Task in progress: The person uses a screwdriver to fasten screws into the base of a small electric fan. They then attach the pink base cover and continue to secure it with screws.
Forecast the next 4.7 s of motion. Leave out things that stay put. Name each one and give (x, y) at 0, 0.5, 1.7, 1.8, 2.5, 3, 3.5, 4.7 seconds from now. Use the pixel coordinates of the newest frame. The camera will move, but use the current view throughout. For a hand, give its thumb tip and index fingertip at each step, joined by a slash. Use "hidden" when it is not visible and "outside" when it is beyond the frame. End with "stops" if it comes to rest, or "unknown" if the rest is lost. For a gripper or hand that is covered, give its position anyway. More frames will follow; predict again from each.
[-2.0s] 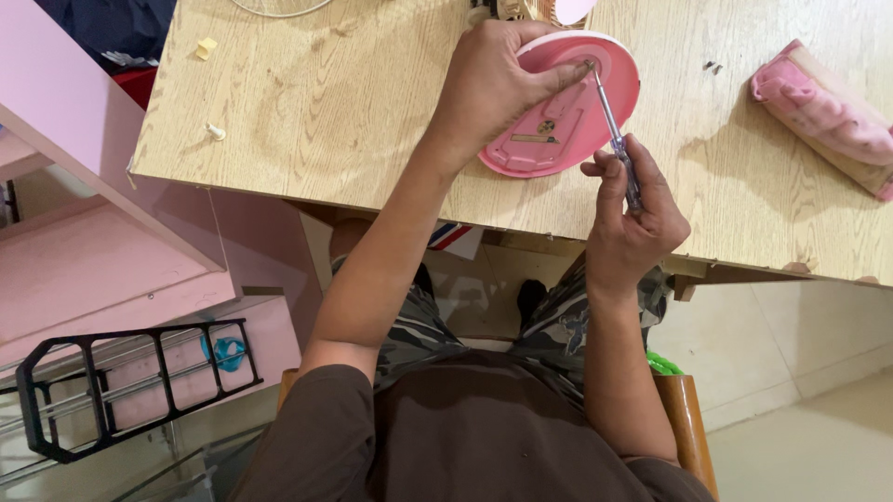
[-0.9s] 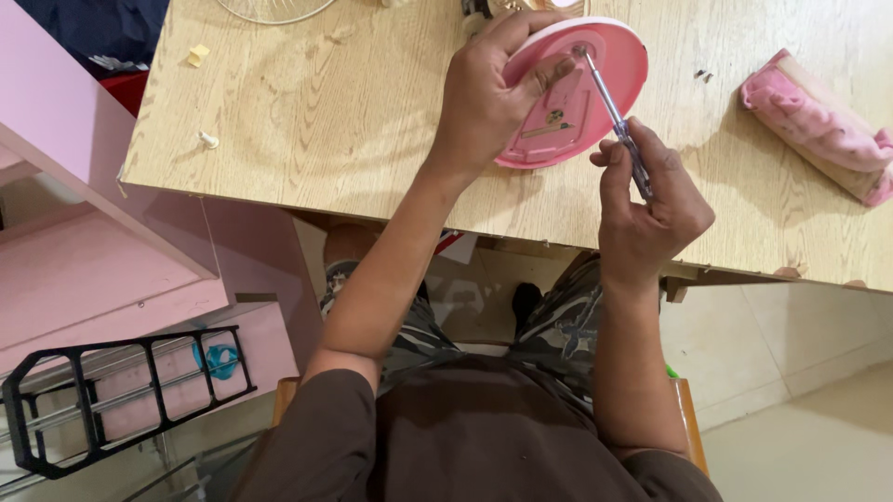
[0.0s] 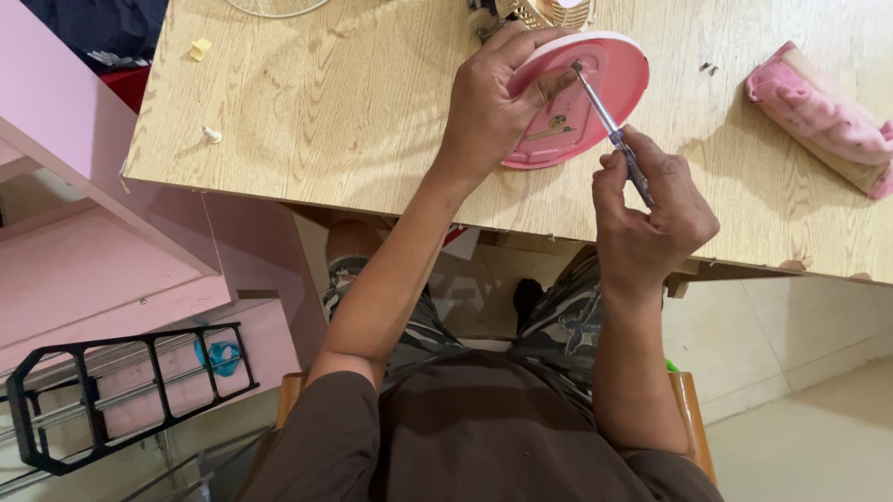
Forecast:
clear blue-handled screwdriver: (615, 135) (618, 137) (620, 136) (618, 139) (618, 130) (612, 131) (604, 134) (596, 142)
left hand: (580, 77)/(569, 34) (582, 80)/(570, 34) (587, 72)/(573, 32) (586, 73)/(572, 33) (583, 62)/(568, 30) (569, 70)/(556, 39) (560, 67)/(552, 37) (565, 72)/(558, 36)
right hand: (619, 150)/(631, 128) (621, 153)/(632, 130) (617, 161)/(637, 151) (613, 157)/(635, 151) (622, 145)/(630, 130) (614, 146)/(623, 130) (610, 147)/(619, 137) (599, 151)/(608, 147)

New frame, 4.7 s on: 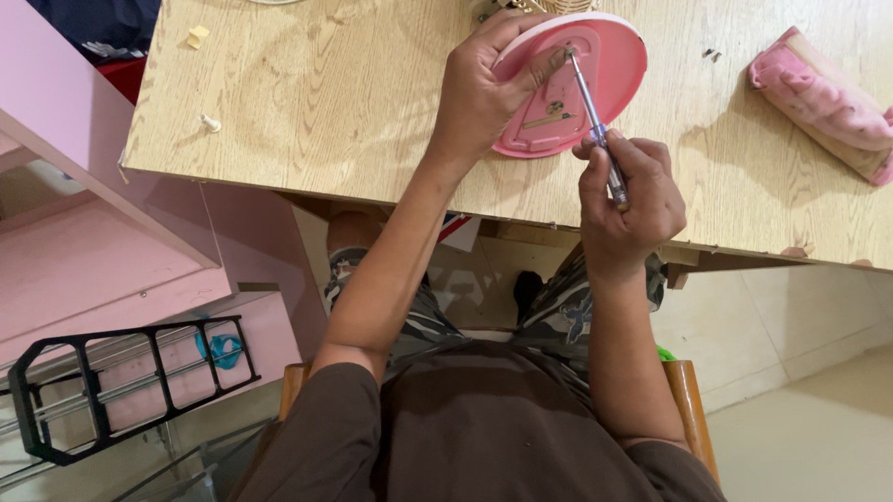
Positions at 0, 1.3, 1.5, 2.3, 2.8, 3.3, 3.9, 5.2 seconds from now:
clear blue-handled screwdriver: (599, 131) (597, 133) (596, 133) (590, 136) (697, 114) (751, 142) (764, 190) (556, 141)
right hand: (602, 141)/(611, 137) (596, 148)/(604, 142) (592, 148)/(601, 144) (588, 146)/(595, 148) (711, 134)/(713, 123) (737, 161)/(743, 137) (750, 207)/(767, 222) (580, 60)/(580, 73)

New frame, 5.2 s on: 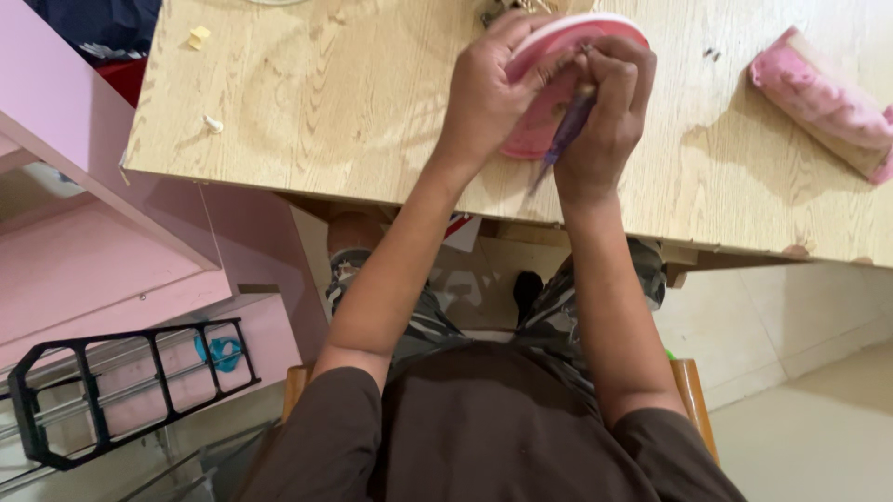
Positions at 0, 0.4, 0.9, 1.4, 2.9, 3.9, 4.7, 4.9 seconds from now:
small fan with pink base: (561, 81) (584, 72) (600, 57) (578, 57) (580, 70) (585, 58) (599, 63) (599, 63)
clear blue-handled screwdriver: (562, 139) (407, 239) stops
small metal screw: (585, 49) (606, 43) (601, 43) (594, 42) hidden (604, 21) (604, 21) hidden
left hand: (571, 59)/(567, 21) (597, 43)/(585, 3) (610, 28)/outside (587, 34)/outside (581, 41)/(576, 10) (579, 45)/outside (474, 113)/(460, 63) (446, 157)/(447, 132)
right hand: (587, 59)/(588, 72) (611, 55)/(622, 56) (647, 66)/(643, 61) (599, 54)/(612, 47) (590, 24)/(615, 33) (616, 31)/(663, 8) (617, 168)/(618, 158) (567, 216)/(559, 218)

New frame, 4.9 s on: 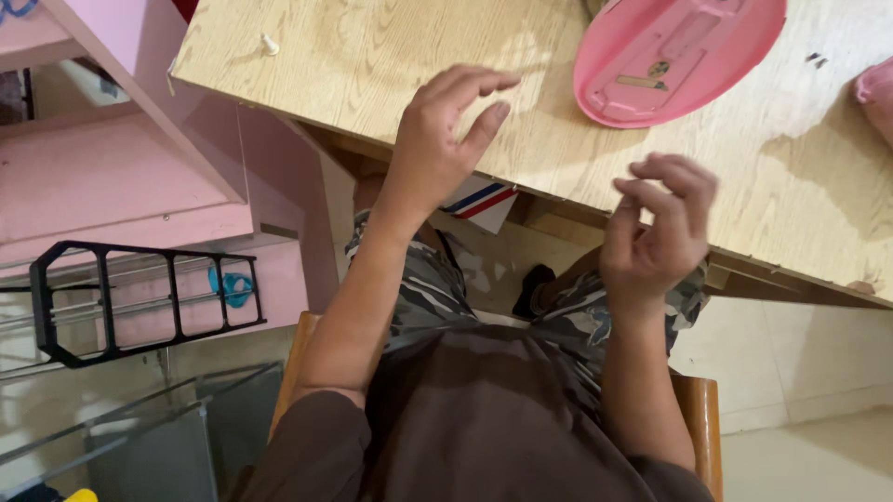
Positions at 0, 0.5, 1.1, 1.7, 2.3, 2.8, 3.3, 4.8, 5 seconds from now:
left hand: (514, 108)/(520, 82) (466, 158)/(473, 132) (438, 218)/(447, 195) (445, 220)/(440, 200) (446, 215)/(446, 202) (429, 196)/(429, 190) (421, 197)/(422, 196) (414, 221)/(426, 201) (411, 220)/(423, 199)
right hand: (631, 188)/(623, 189) (512, 253)/(496, 236) (478, 230)/(479, 222) (473, 222)/(475, 212) (471, 244)/(479, 245) (472, 232)/(480, 236) (472, 231)/(475, 228) (464, 244)/(466, 218) (454, 227)/(445, 216)

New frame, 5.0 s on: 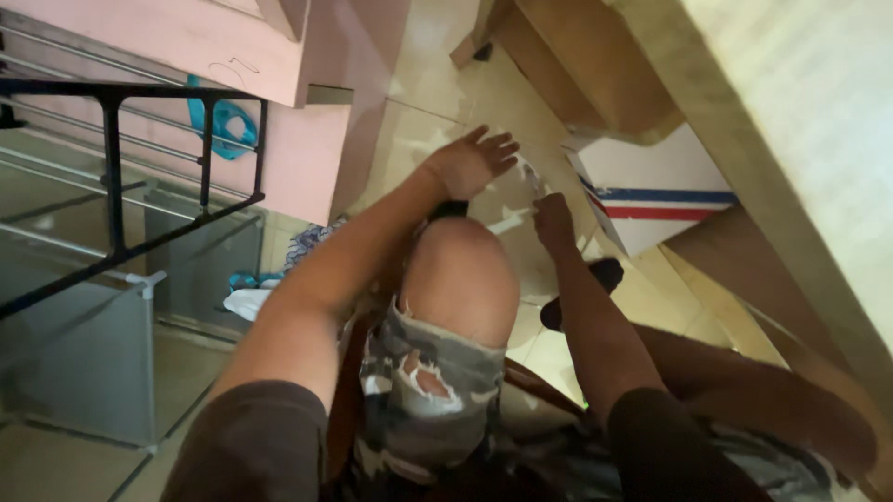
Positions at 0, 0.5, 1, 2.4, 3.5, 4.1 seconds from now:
clear blue-handled screwdriver: (537, 187) (585, 239) outside hidden hidden hidden
left hand: (490, 178)/(517, 157) (516, 160)/(530, 158) (700, 387)/(756, 353) unknown
right hand: (527, 204)/(524, 186) (571, 241)/(566, 228) (743, 360)/(755, 346) unknown

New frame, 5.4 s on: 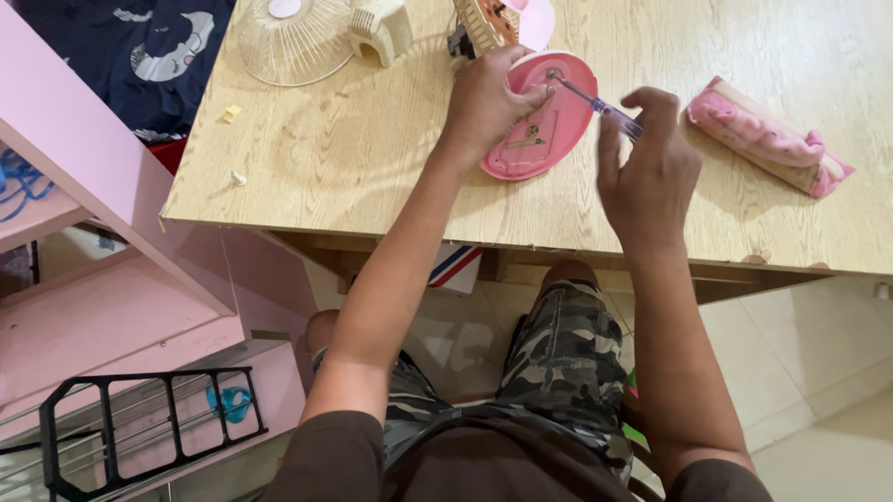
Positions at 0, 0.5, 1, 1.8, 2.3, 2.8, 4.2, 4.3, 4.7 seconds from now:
left hand: (557, 85)/(538, 53) (554, 91)/(533, 59) (552, 93)/(537, 64) (550, 91)/(533, 59) (551, 94)/(536, 62) (548, 98)/(538, 77) (550, 100)/(530, 71) (549, 99)/(530, 67) (550, 97)/(527, 63)
right hand: (611, 115)/(633, 106) (608, 95)/(623, 98) (597, 102)/(624, 112) (610, 93)/(626, 101) (608, 89)/(632, 100) (600, 106)/(618, 118) (608, 120)/(630, 138) (603, 118)/(626, 129) (593, 121)/(601, 110)

